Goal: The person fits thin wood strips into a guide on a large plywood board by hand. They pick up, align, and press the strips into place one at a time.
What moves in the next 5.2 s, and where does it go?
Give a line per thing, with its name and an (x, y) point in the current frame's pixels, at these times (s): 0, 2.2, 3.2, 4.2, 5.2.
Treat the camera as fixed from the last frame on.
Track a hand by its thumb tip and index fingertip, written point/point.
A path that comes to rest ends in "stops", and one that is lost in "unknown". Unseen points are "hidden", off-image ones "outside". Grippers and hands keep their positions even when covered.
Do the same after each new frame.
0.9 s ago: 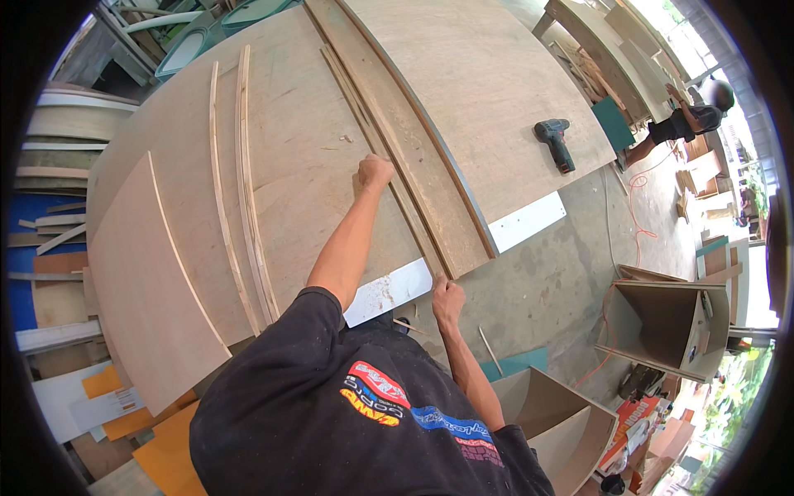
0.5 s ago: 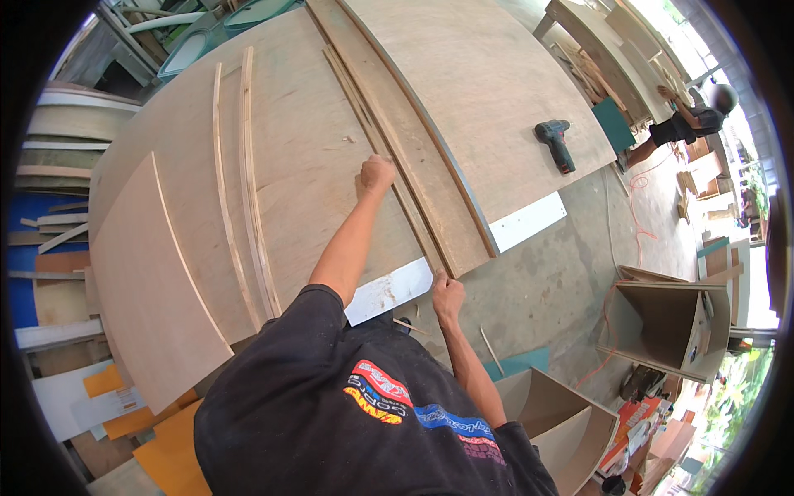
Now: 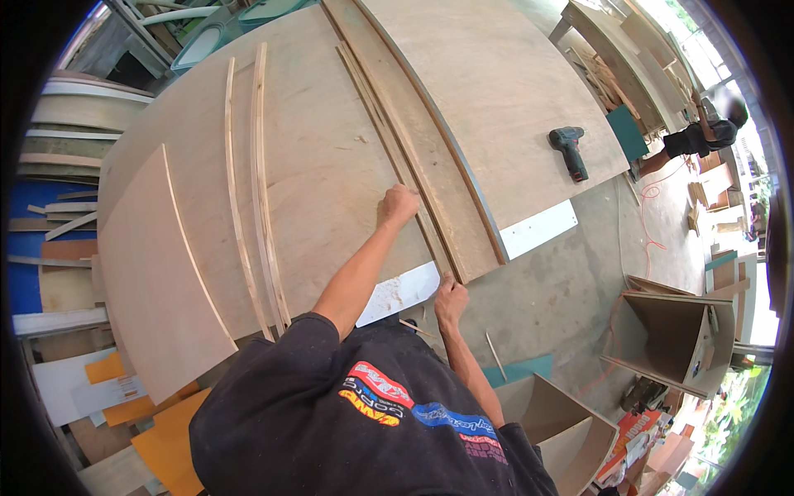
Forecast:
long thin wood strip: (397, 154) (391, 144) (391, 142) (383, 131) (379, 118)
left hand: (414, 191)/(403, 196) (407, 177)/(397, 183) (402, 169)/(391, 174) (397, 156)/(386, 163) (407, 168)/(394, 175)
right hand: (448, 272)/(445, 290) (441, 260)/(442, 273) (438, 252)/(438, 266) (428, 235)/(430, 250) (421, 218)/(424, 233)

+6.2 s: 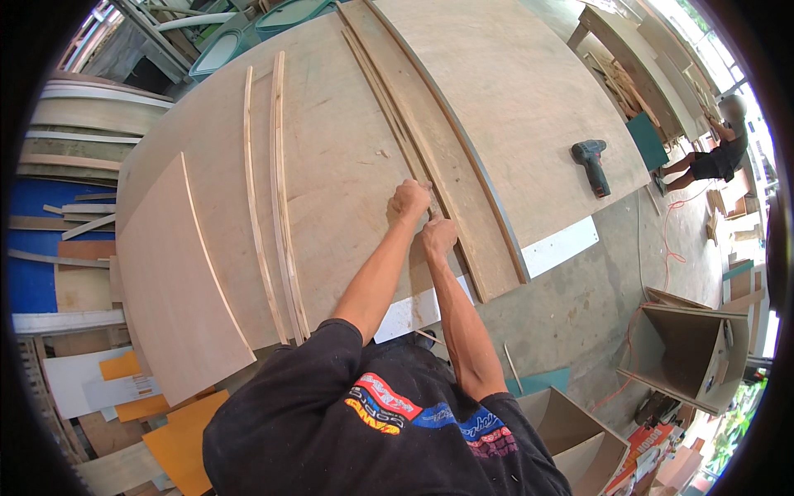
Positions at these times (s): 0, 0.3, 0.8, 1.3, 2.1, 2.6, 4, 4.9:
long thin wood strip: (396, 122) (390, 118) (392, 110) (397, 116) (395, 115) (398, 115) (392, 101) (409, 147)
left hand: (427, 184)/(416, 193) (425, 187)/(413, 199) (351, 118)/(353, 113) (365, 105)/(382, 88) (387, 94)/(376, 82) (389, 92)/(376, 81) (377, 87)/(375, 76) (375, 86)/(373, 77)
right hand: (434, 213)/(435, 228) (430, 209)/(432, 222) (431, 203)/(433, 221) (437, 211)/(432, 231) (430, 194)/(423, 214) (430, 197)/(424, 210) (400, 91)/(389, 92) (387, 119)/(387, 103)

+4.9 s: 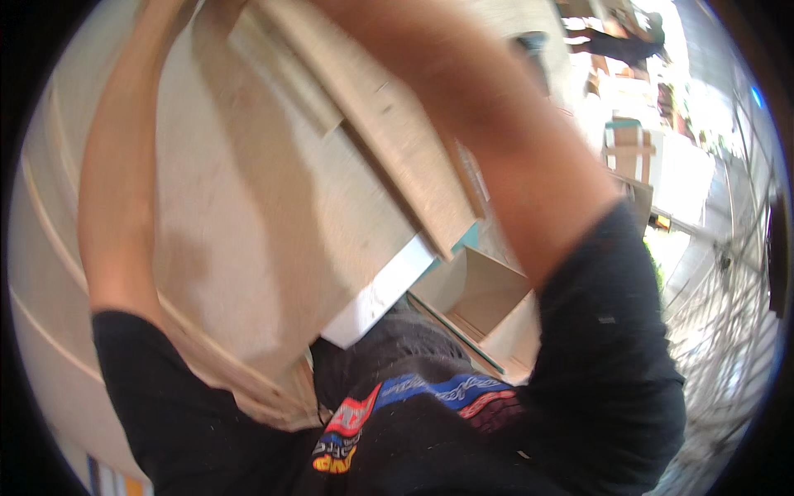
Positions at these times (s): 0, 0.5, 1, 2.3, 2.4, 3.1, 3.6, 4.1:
long thin wood strip: (273, 56) (283, 63) (310, 86) (258, 14) (259, 10) (252, 2) (253, 0) outside
right hand: (233, 24)/outside (234, 24)/outside (245, 11)/outside outside outside outside outside outside

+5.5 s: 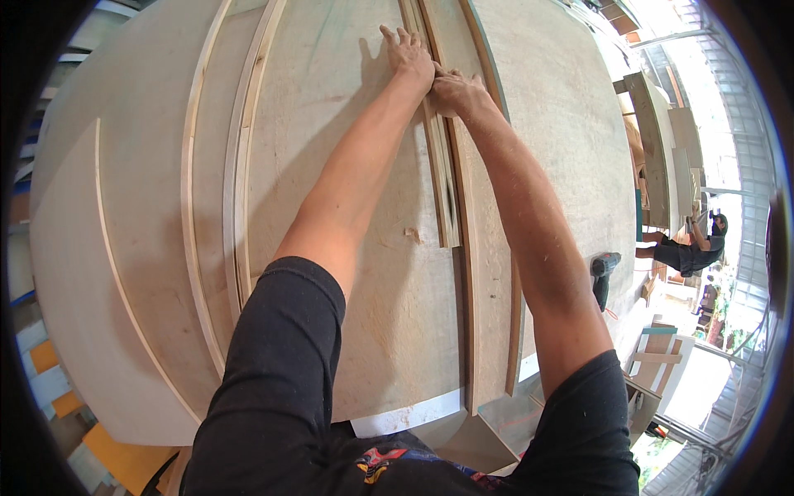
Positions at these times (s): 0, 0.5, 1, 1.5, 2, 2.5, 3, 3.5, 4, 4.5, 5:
long thin wood strip: (432, 105) (430, 98) (431, 88) (430, 62) (430, 41) (425, 29) (421, 19) (513, 96) (610, 424) outside (500, 476)
narrow wood strip offcut: hidden hidden (421, 93) (377, 84) (351, 69) (304, 39) (296, 37) (304, 54) (289, 181) stops
left hand: (420, 65)/(418, 42) (416, 62)/(416, 39) (413, 43)/(411, 22) (359, 36)/(357, 19) (371, 108)/(355, 79) (331, 184)/(317, 153) (326, 179)/(312, 151) (307, 195)/(292, 165) (539, 454)/(527, 385) outside outside/(532, 478)
right hand: (434, 95)/(424, 79) (433, 91)/(423, 76) (429, 71)/(418, 57) (419, 35)/(419, 26) (421, 23)/(418, 5) (421, 13)/outside (412, 13)/(416, 24) (511, 186)/(489, 176) (539, 471)/(542, 449) (494, 487)/(490, 475) (470, 479)/(470, 462)

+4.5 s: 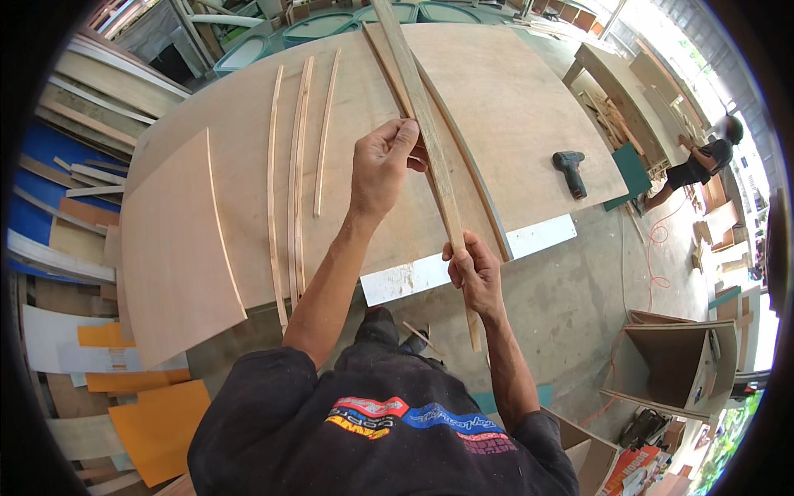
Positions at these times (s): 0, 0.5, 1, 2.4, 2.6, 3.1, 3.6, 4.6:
long thin wood strip: (432, 149) (427, 185) (422, 196) (445, 232) (442, 231) (441, 226) (443, 220) (437, 206)
left hand: (411, 122)/(427, 132) (412, 152)/(431, 152) (407, 170)/(418, 170) (436, 207)/(434, 213) (432, 203)/(429, 207) (432, 192)/(426, 195) (431, 183)/(425, 187) (424, 170)/(411, 182)
right hand: (458, 249)/(448, 234) (452, 282)/(448, 264) (450, 303)/(451, 295) (474, 321)/(472, 333) (473, 319)/(471, 330) (469, 303)/(467, 316) (444, 249)/(448, 227) (439, 220)/(435, 202)

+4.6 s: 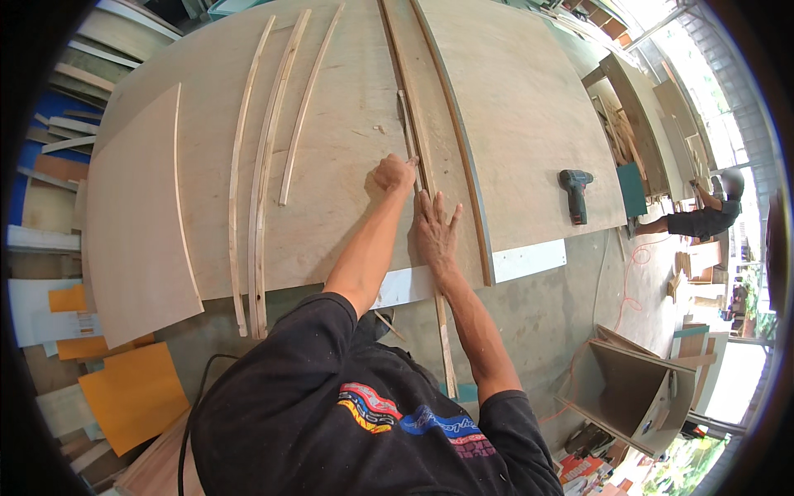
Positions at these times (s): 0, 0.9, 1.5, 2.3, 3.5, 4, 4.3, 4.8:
long thin wood strip: (424, 205) (422, 199) (421, 188) (415, 172) (415, 176) (418, 175) (414, 173) (415, 168)
left hand: (416, 159)/(399, 170) (431, 251)/(420, 248) (423, 233)/(420, 240) (425, 220)/(419, 224) (422, 195)/(416, 199) (422, 189)/(416, 195) (417, 182)/(412, 189) (415, 176)/(411, 182)
right hand: (423, 222)/(422, 200) (421, 206)/(420, 189) (422, 196)/(419, 179) (416, 185)/(415, 171) (432, 228)/(432, 215) (426, 230)/(428, 205) (424, 224)/(427, 199) unknown

